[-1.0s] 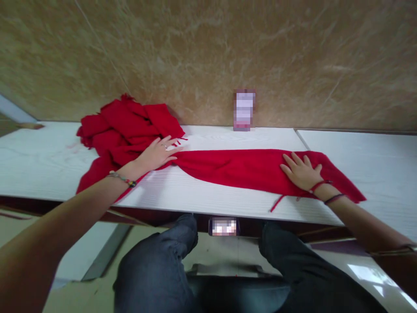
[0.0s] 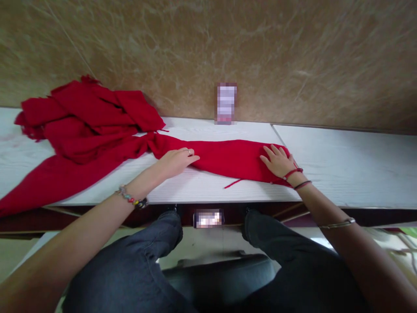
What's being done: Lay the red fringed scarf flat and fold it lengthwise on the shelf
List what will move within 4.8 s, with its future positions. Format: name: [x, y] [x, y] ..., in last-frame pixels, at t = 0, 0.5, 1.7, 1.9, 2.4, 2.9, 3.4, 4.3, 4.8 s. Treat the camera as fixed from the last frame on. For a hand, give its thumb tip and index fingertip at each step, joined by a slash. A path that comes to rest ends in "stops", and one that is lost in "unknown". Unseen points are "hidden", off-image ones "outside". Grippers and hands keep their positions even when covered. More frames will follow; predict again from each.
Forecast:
left hand: [188, 160]/[199, 160] [234, 142]/[233, 135] [241, 138]/[241, 138] [239, 140]/[238, 142] [238, 179]/[245, 165] [229, 165]/[236, 166] [228, 163]/[237, 160] [218, 164]/[237, 165] [223, 175]/[245, 171]
right hand: [261, 156]/[262, 148] [279, 151]/[277, 144] [280, 148]/[276, 147] [284, 149]/[277, 146] [257, 164]/[253, 154] [255, 179]/[249, 165] [264, 174]/[253, 168] [266, 179]/[252, 170] [275, 166]/[277, 152]

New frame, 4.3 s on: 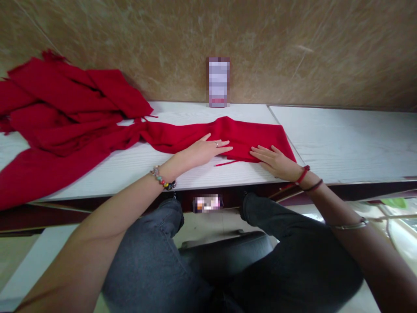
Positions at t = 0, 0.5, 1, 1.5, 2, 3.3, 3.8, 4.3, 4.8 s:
left hand: [213, 149]/[232, 150] [218, 160]/[241, 155] [239, 145]/[240, 131] [235, 156]/[230, 135] [235, 155]/[229, 136] [226, 158]/[222, 137] [229, 149]/[234, 139] [231, 155]/[234, 139] [231, 156]/[234, 140]
right hand: [262, 162]/[248, 154] [271, 148]/[273, 135] [253, 149]/[247, 139] [246, 139]/[243, 127] [254, 139]/[249, 132] [245, 144]/[240, 135] [242, 152]/[234, 146] [242, 163]/[237, 161] [237, 159]/[235, 163]

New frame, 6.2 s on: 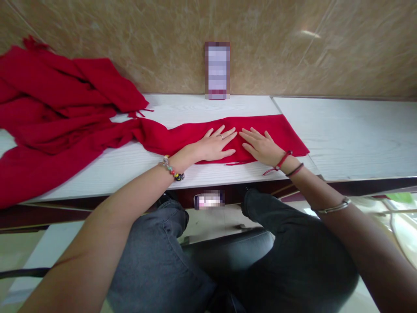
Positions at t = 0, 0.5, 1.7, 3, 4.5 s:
left hand: [235, 152]/[236, 132] [235, 153]/[233, 132] [235, 153]/[231, 130] [216, 143]/[218, 140] [210, 141]/[212, 145]
right hand: [244, 144]/[237, 133] [271, 135]/[274, 126] [241, 139]/[237, 128] [240, 148]/[234, 137] [238, 139]/[234, 132]

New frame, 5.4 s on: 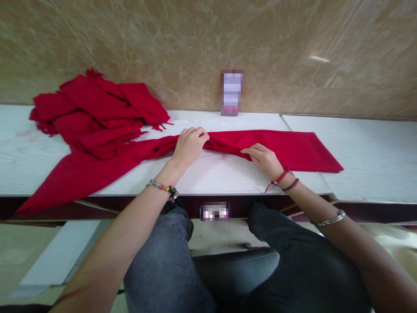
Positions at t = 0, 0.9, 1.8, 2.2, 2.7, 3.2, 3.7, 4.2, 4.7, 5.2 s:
red fringed scarf: [195, 140] [194, 142] [194, 144] [194, 144] [195, 145] [196, 147] [198, 148] [198, 149] [191, 149] [191, 150]
left hand: [203, 139]/[208, 142] [212, 145]/[215, 148] [222, 149]/[221, 149] [207, 156]/[208, 155] [188, 151]/[189, 151] [189, 155]/[189, 153] [184, 153]/[191, 149] [190, 153]/[204, 144] stops
right hand: [250, 153]/[239, 154] [249, 155]/[243, 150] [247, 156]/[244, 156] [248, 161]/[238, 158] [249, 161]/[237, 156] [248, 159]/[238, 156] [251, 162]/[240, 156] [254, 160]/[246, 155] [256, 158]/[249, 155] [256, 156]/[249, 153]

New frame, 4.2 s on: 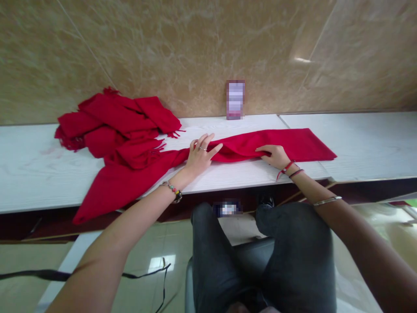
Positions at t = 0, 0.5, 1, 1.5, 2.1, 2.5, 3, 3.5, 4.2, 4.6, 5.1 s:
red fringed scarf: [214, 150] [207, 151] [207, 152] [215, 153] [220, 152] [216, 149] [214, 151] [213, 151] [205, 148] [215, 150] [216, 150]
left hand: [208, 154]/[220, 146] [209, 155]/[220, 146] [209, 157]/[217, 146] [207, 161]/[217, 150] [204, 159]/[214, 150] [200, 153]/[205, 141] [201, 157]/[204, 158] [188, 156]/[195, 141] [158, 138]/[160, 131] [202, 155]/[213, 147] [209, 157]/[212, 153]
right hand: [262, 155]/[254, 152] [265, 154]/[258, 151] [264, 152]/[257, 150] [262, 159]/[251, 157] [262, 159]/[253, 155] [263, 158]/[253, 152] [267, 153]/[260, 147] [271, 152]/[266, 146] stops

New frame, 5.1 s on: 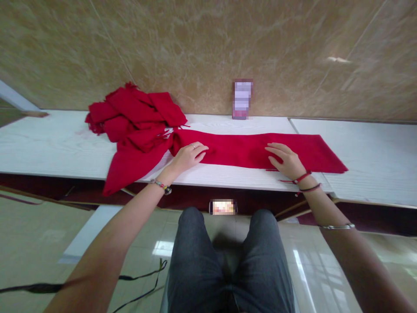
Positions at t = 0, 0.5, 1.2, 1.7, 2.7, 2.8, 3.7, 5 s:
left hand: [204, 154]/[208, 150] [206, 155]/[211, 151] [212, 150]/[219, 142] [220, 155]/[226, 148] [222, 153]/[229, 149] [223, 150]/[228, 149] [227, 152]/[227, 149] [229, 155]/[231, 154]
right hand: [269, 158]/[262, 150] [244, 166]/[239, 162] [246, 165]/[240, 155] [253, 159]/[241, 147] [252, 153]/[249, 155] [253, 149]/[250, 151] [252, 148]/[253, 151] [250, 157]/[244, 154]

